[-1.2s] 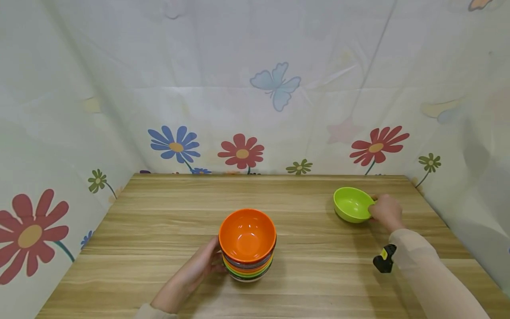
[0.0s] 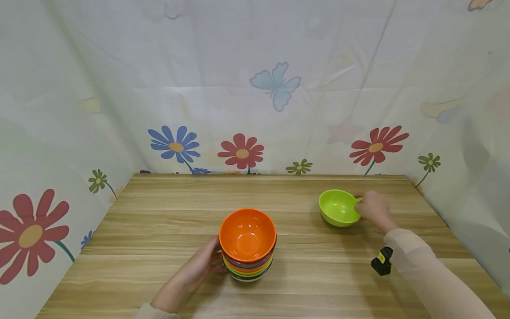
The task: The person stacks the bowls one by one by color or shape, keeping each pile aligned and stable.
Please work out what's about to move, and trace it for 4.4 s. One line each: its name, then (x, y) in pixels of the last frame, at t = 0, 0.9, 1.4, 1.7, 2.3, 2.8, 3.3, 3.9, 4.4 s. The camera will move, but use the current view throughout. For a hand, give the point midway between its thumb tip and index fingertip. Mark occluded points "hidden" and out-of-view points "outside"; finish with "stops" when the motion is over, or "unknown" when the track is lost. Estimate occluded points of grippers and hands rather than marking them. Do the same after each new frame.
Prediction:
lime green plastic bowl: (340, 208) (323, 210) (315, 209) (311, 209) (306, 206) (303, 202) (292, 201) (275, 202) (261, 210)
right hand: (358, 200) (339, 196) (329, 194) (325, 192) (318, 188) (316, 183) (305, 179) (288, 179) (275, 184)

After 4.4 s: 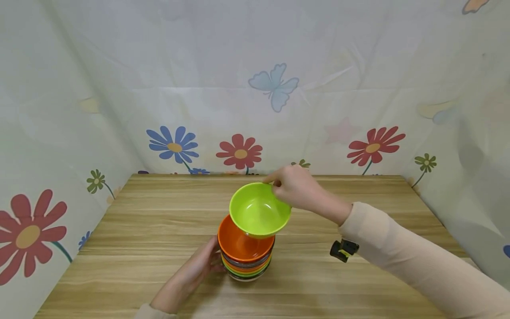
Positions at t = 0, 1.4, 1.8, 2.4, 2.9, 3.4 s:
lime green plastic bowl: (260, 210) (245, 230) (245, 231) (246, 232) (246, 232) hidden
right hand: (273, 185) (259, 202) stops

